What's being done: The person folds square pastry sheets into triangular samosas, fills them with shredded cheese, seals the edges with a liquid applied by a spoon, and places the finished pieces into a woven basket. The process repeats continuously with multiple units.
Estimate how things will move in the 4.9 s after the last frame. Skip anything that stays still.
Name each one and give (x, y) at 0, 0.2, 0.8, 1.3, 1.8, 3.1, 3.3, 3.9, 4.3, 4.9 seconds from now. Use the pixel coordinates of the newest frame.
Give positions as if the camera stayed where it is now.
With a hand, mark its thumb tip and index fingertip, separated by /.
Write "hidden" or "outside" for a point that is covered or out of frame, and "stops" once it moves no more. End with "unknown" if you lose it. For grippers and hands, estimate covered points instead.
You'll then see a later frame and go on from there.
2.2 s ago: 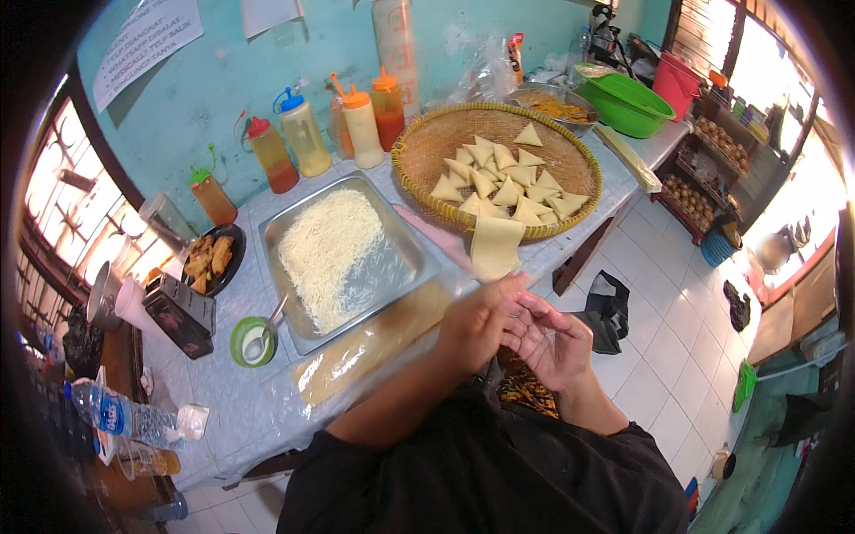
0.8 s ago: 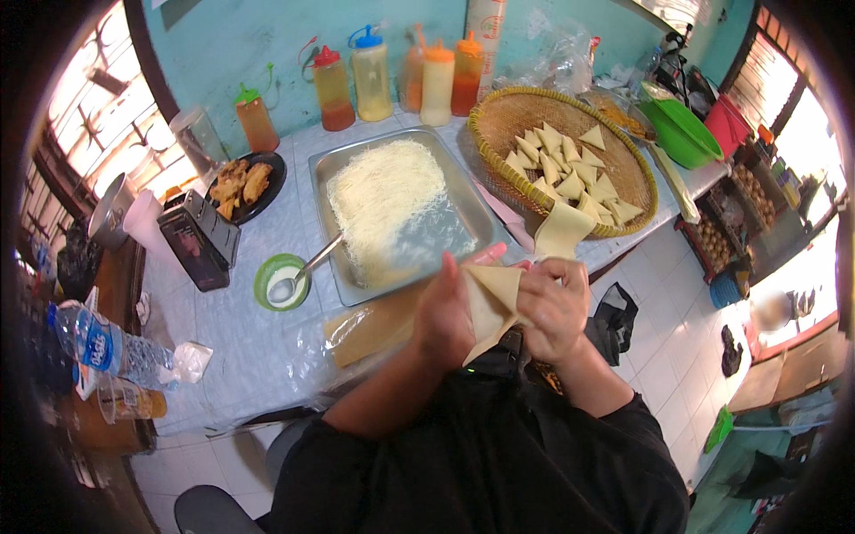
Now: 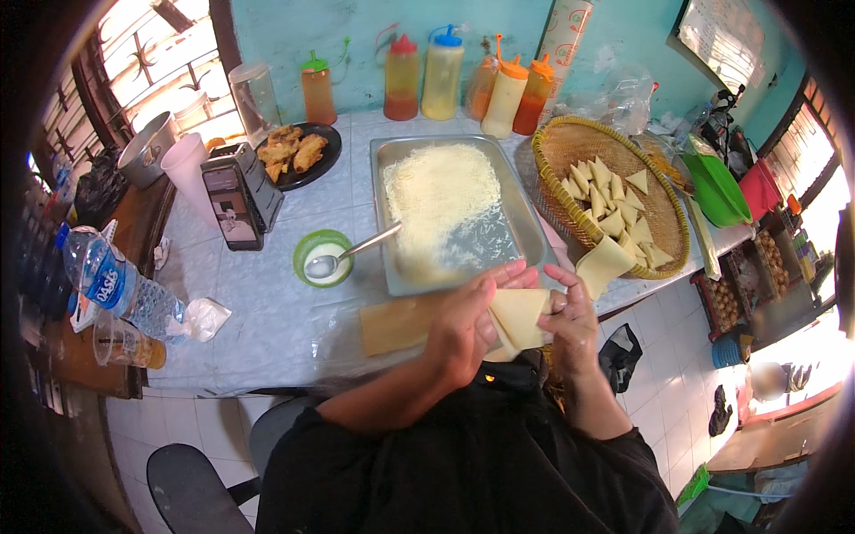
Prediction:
pale yellow pastry sheet: (518, 318) (531, 359) (457, 168) (488, 183) (488, 195) (474, 208) (473, 206) (474, 190) (455, 177) (465, 180)
left hand: (487, 276)/(520, 264) (477, 341)/(517, 334) (475, 202)/(480, 157) (503, 208)/(487, 174) (492, 221)/(485, 187) (484, 235)/(474, 199) (485, 231)/(468, 198) (486, 207)/(470, 186) (471, 196)/(447, 171) (478, 202)/(455, 174)
right hand: (535, 320)/(547, 269) (548, 344)/(521, 294) (468, 226)/(455, 220) (480, 255)/(475, 232) (477, 278)/(471, 262) (496, 194)/(478, 186) (490, 193)/(482, 184) (513, 231)/(517, 234) (443, 269)/(432, 248) (456, 278)/(445, 258)

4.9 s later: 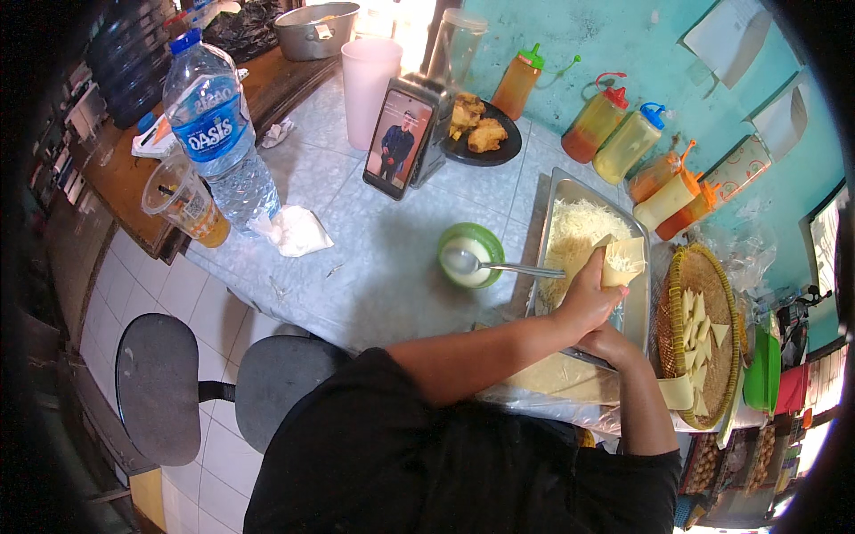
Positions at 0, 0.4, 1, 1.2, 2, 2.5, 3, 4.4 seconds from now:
pale yellow pastry sheet: (623, 262) (623, 273) (622, 270) (616, 272) (611, 292) (622, 294) (618, 295) (627, 310)
left hand: (624, 288)/(616, 250) (621, 305)/(622, 270) (615, 301)/(615, 259) (613, 299)/(611, 256) (608, 317)/(618, 286) (632, 311)/(626, 306) (624, 303)/(624, 295) (631, 308)/(632, 302)
right hand: (560, 338)/(558, 312) (596, 350)/(596, 330) (574, 344)/(567, 331) (593, 355)/(585, 353) (628, 299)/(622, 288) (634, 294)/(629, 277) (659, 283)/(650, 271) (651, 290)/(643, 272)

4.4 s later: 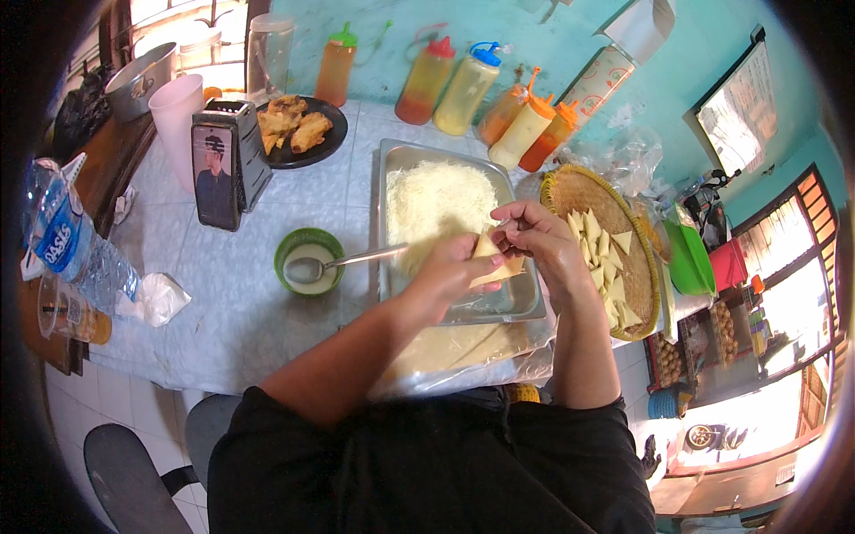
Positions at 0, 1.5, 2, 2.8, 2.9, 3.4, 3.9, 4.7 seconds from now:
pale yellow pastry sheet: (496, 258) (504, 245) (506, 249) (504, 265) (506, 266) (511, 252) (477, 253) (451, 230)
left hand: (500, 254)/(502, 247) (500, 247)/(504, 236) (495, 242)/(502, 242) (473, 236)/(490, 247) (471, 230)/(490, 245) (468, 200)/(486, 224) (483, 236)/(487, 250) (438, 201)/(447, 206)
right hand: (514, 230)/(499, 214) (506, 255)/(497, 222) (503, 254)/(500, 223) (486, 283)/(483, 245) (482, 290)/(479, 246) (493, 267)/(494, 235) (484, 254)/(461, 254) (500, 253)/(496, 242)

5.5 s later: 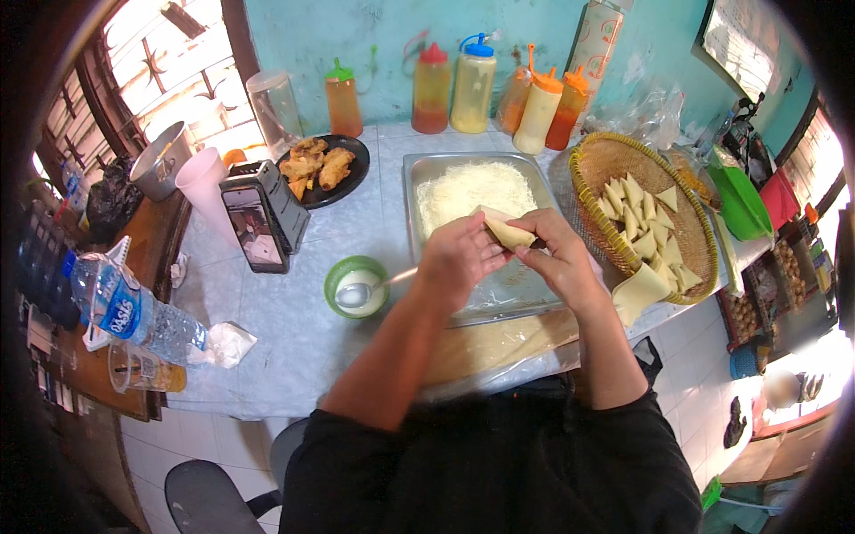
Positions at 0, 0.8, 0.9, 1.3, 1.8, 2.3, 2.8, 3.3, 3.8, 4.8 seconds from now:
pale yellow pastry sheet: (508, 231) (514, 236) (512, 235) (517, 237) (544, 250) (529, 262) (529, 273) (487, 279) (325, 271) (318, 267)
left hand: (483, 215)/(506, 216) (520, 244)/(522, 228) (522, 246)/(523, 228) (527, 250)/(528, 229) (537, 264)/(542, 244) (530, 263)/(538, 249) (529, 277)/(534, 244) (471, 300)/(476, 274) (313, 267)/(321, 257) (307, 258)/(314, 260)
right hand: (519, 253)/(513, 227) (525, 257)/(542, 211) (522, 263)/(536, 214) (524, 270)/(545, 225) (583, 253)/(545, 237) (529, 278)/(533, 242) (533, 292)/(537, 242) (481, 297)/(468, 290) (398, 289)/(390, 273) (431, 288)/(398, 269)

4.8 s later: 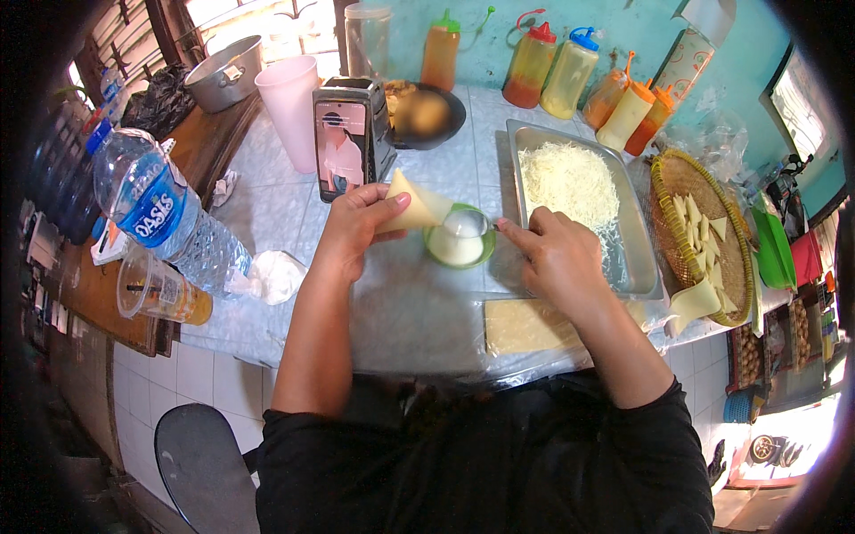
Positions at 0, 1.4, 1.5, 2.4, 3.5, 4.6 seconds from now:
pale yellow pastry sheet: (413, 207) (415, 204) (417, 204) (434, 215) (441, 221) (421, 214)
metal spoon: (489, 226) (488, 234) (480, 240) (492, 244) (492, 244) (499, 221)
left hand: (405, 193)/(407, 199) (408, 196)/(409, 195) (408, 194)/(410, 195) (422, 204)/(426, 200) (423, 215)/(431, 205) (415, 201)/(416, 207)
right hand: (533, 253)/(503, 226) (522, 253)/(501, 231) (514, 253)/(495, 232) (491, 256)/(492, 208) (499, 262)/(503, 222) (536, 259)/(508, 224)

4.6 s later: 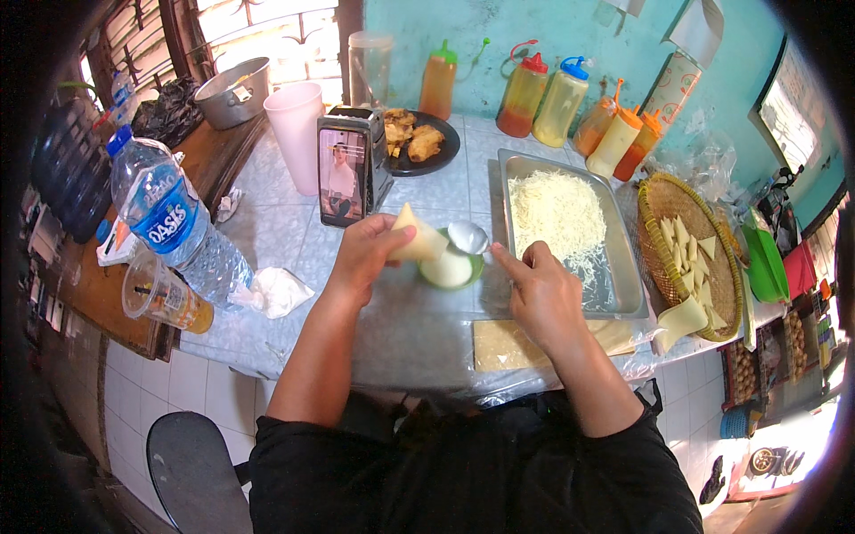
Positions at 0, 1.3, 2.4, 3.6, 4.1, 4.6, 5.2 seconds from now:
pale yellow pastry sheet: (417, 238) (528, 307) (645, 368) (658, 248) stops
pale yellow pastry sheet: (681, 322) hidden hidden (674, 326) (682, 411) (704, 368) (716, 443)
metal spoon: (489, 246) hidden (486, 266) stops
left hand: (411, 225)/(412, 231) (544, 328)/(535, 272) (660, 387)/(651, 385) (650, 350)/(651, 343) (688, 328)/(701, 359) (712, 327)/(714, 318) (680, 481)/(724, 418)
right hand: (524, 282)/(497, 249) (544, 355)/(540, 280) (679, 393)/(662, 362) (667, 338)/(657, 337) (668, 433)/(650, 422) (661, 424)/(662, 409) (703, 437)/(698, 412)

